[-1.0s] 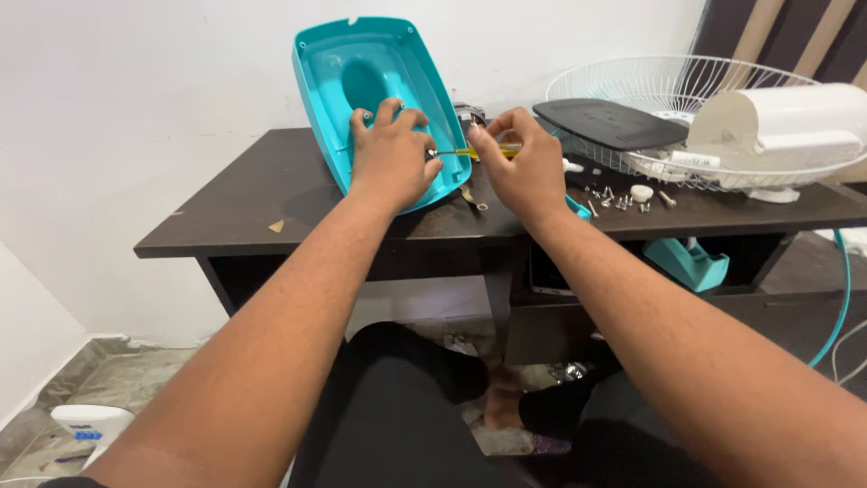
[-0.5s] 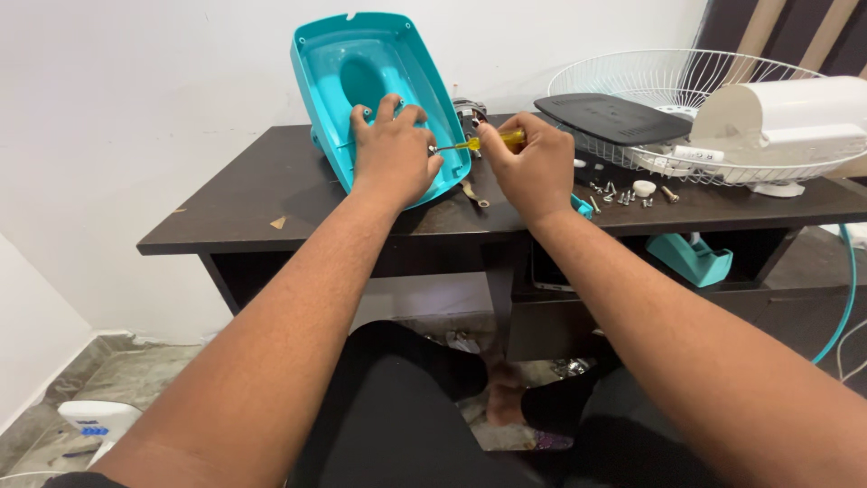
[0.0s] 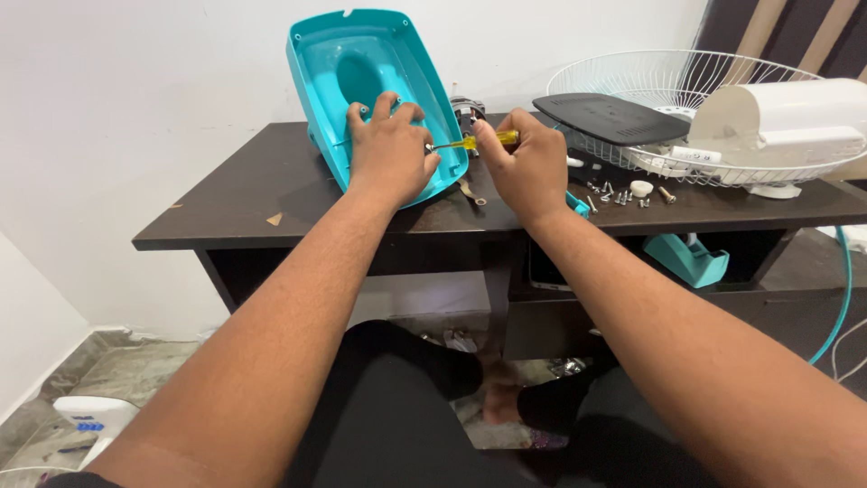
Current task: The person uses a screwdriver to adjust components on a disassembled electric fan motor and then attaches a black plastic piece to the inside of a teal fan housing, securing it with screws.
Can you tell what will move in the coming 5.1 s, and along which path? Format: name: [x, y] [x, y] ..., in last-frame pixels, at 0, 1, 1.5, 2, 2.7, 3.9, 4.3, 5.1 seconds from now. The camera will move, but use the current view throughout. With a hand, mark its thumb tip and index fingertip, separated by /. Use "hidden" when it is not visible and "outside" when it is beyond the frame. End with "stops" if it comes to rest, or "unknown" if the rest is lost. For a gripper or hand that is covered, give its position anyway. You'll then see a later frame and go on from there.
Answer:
yellow-handled screwdriver: [474, 141] [469, 150] [466, 157] [456, 146] [456, 151] [477, 150] [497, 139] [487, 172]
left hand: [435, 160]/[425, 149] [433, 159]/[423, 149] [432, 163]/[424, 150] [425, 165]/[417, 155] [416, 161]/[425, 157] [425, 167]/[425, 150] [425, 164]/[424, 149] [410, 167]/[428, 154]
right hand: [480, 124]/[500, 144] [472, 152]/[478, 145] [471, 162]/[473, 149] [461, 135]/[469, 153] [464, 139]/[476, 156] [486, 143]/[487, 160] [513, 141]/[494, 137] [482, 170]/[493, 165]

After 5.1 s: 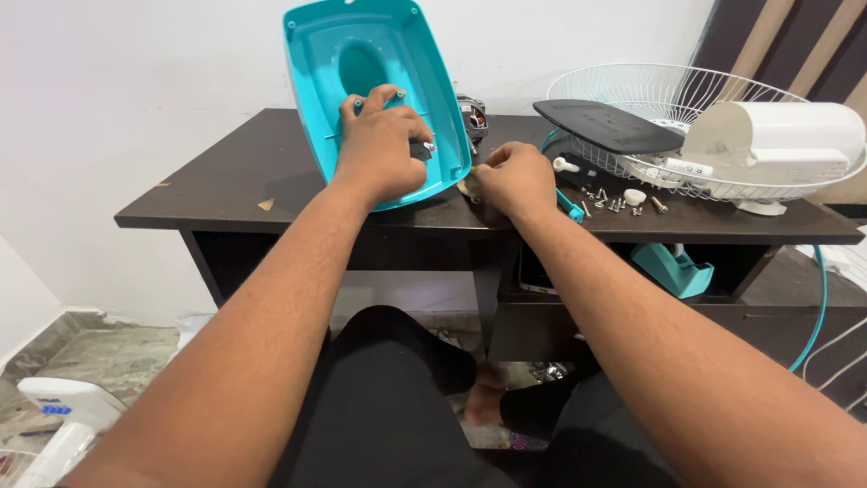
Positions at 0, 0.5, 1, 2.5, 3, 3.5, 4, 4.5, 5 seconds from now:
teal plastic fan housing: [377, 100] [387, 112] [385, 110] [394, 110] stops
yellow-handled screwdriver: [482, 174] [475, 193] [475, 193] [475, 193] [475, 193] [475, 193] [475, 193] [472, 196] [484, 179]
left hand: [406, 164]/[424, 152] [378, 97]/[393, 94] [358, 150]/[351, 143] [372, 165]/[369, 149] [368, 176]/[360, 147] [380, 178]/[366, 156] [385, 170]/[368, 158] stops
right hand: [478, 172]/[489, 168] [489, 166]/[492, 166] [495, 152]/[494, 158] [453, 174]/[451, 160] [452, 178]/[451, 158] [463, 169]/[463, 152] [494, 170]/[490, 168] [491, 174]/[477, 163] [473, 190]/[487, 192]

